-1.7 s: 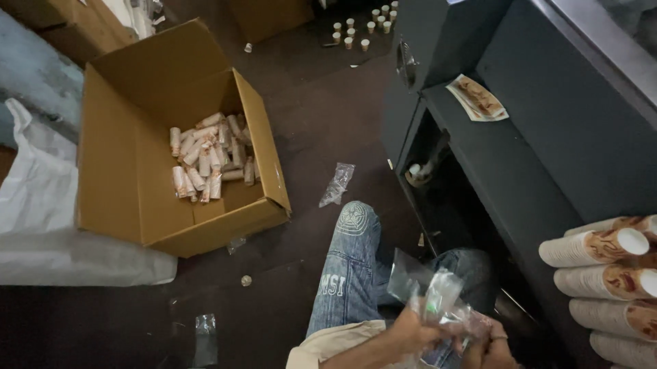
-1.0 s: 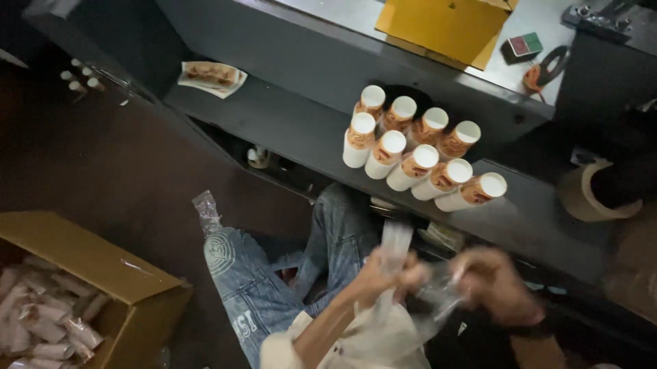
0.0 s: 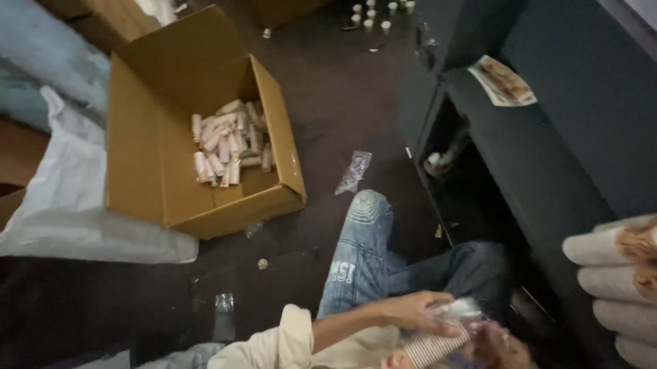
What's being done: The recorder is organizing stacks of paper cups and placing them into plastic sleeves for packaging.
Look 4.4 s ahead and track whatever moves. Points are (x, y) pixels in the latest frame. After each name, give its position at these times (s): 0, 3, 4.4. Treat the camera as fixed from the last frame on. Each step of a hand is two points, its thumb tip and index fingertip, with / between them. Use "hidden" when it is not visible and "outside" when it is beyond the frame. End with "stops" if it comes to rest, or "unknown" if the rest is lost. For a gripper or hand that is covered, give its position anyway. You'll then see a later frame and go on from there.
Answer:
stack of paper cups: (639, 353) (639, 353) (407, 347)
bundle of clear plastic sleeves: (455, 310) (451, 339) (421, 291)
clear plastic sleeve: hidden (413, 361) (416, 346)
left hand: (454, 332)/(458, 325) (439, 366)/(436, 365) (441, 320)/(439, 315)

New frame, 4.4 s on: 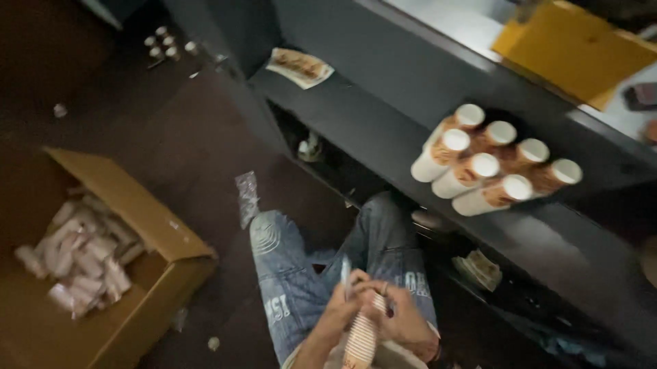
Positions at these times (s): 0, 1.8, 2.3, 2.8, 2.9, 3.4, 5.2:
bundle of clear plastic sleeves: (346, 281) (354, 246) (348, 244) (359, 252) (385, 285) (438, 206) (258, 300)
clear plastic sleeve: hidden (349, 282) (322, 307) (346, 324) (370, 327) (516, 235) (46, 246)
left hand: (372, 295)/(370, 290) (377, 264)/(380, 263) (374, 260)/(374, 258) (378, 288)/(379, 282) (383, 300)/(388, 297) (475, 228)/(478, 229) (258, 281)/(257, 272)

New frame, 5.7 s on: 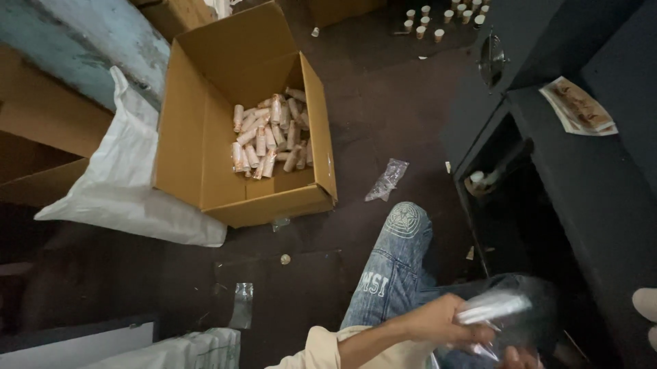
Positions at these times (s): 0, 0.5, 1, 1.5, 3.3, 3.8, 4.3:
stack of paper cups: outside outside outside outside (301, 141) hidden hidden
bundle of clear plastic sleeves: (491, 310) (498, 313) (504, 326) (511, 331) (343, 253) (499, 340) (487, 302)
clear plastic sleeve: hidden (483, 349) (484, 360) outside (301, 141) hidden hidden
left hand: (484, 345)/(485, 340) (498, 341)/(504, 340) (479, 350)/(489, 350) (533, 368)/outside (346, 226)/(359, 212) (473, 363)/(493, 327) (490, 342)/(495, 340)

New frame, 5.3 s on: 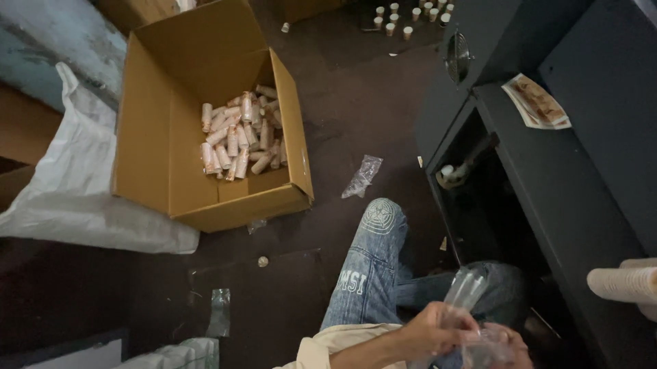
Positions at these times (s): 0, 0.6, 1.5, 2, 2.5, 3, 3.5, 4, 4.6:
stack of paper cups: (624, 285) (624, 285) (611, 306) outside outside (257, 133) hidden hidden hidden
bundle of clear plastic sleeves: (462, 297) (452, 360) (521, 272) (462, 316) (436, 317) (350, 252) (475, 328) (476, 310) (478, 336)
clear plastic sleeve: (483, 348) outside (638, 312) outside outside (257, 133) hidden hidden hidden
clear plastic sleeve: hidden hidden hidden hidden hidden hidden hidden (453, 356) (474, 352)
left hand: (468, 334)/(470, 335) outside/(430, 367) (554, 282)/(554, 283) (455, 344)/(451, 341) (447, 347)/(454, 340) (369, 242)/(368, 224) (458, 346)/(456, 345) (460, 329)/(468, 339) (472, 360)/(477, 328)
right hand: (494, 333)/(489, 326) outside (601, 310)/(619, 307) (439, 360)/(422, 364) (460, 339)/(448, 330) (466, 330)/(471, 315) (474, 350)/(470, 340) (490, 345)/(486, 343) (506, 338)/(502, 335)

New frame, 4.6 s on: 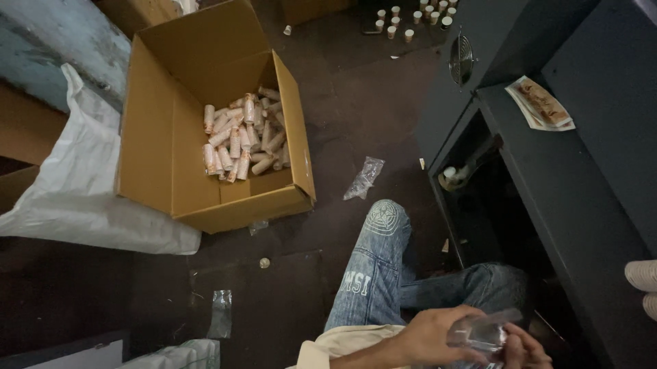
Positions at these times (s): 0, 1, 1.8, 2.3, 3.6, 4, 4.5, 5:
bundle of clear plastic sleeves: (485, 328) (463, 323) outside (534, 330) hidden hidden hidden hidden
clear plastic sleeve: (483, 346) (436, 315) outside outside hidden hidden hidden hidden
clear plastic sleeve: hidden hidden hidden hidden hidden (473, 352) (511, 357) (494, 360)
left hand: (480, 352)/(483, 321) (463, 349)/(462, 349) outside outside/(545, 368) unknown
right hand: (515, 334)/(511, 331) outside/(514, 368) outside outside (508, 343)/(501, 326) (484, 338)/(480, 333) (533, 360)/(532, 349) (533, 354)/(522, 338)

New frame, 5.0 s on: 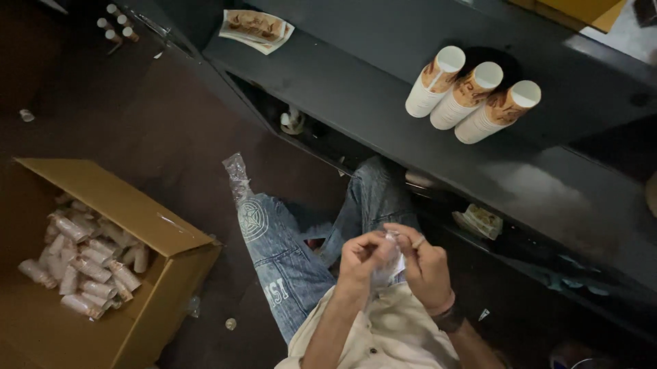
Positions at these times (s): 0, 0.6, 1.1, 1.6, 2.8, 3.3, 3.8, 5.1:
stack of paper cups: (498, 112) (498, 112) (498, 112) (475, 201) hidden hidden hidden hidden
clear plastic sleeve: (388, 261) (394, 303) (489, 186) (484, 204) hidden hidden hidden hidden
left hand: (387, 248)/(391, 247) (408, 280)/(408, 278) (471, 180)/(479, 175) (432, 198)/(436, 198) unknown
right hand: (400, 236)/(390, 230) (411, 279)/(409, 284) (525, 169)/(524, 163) (473, 190)/(475, 181) (654, 231)/outside unknown

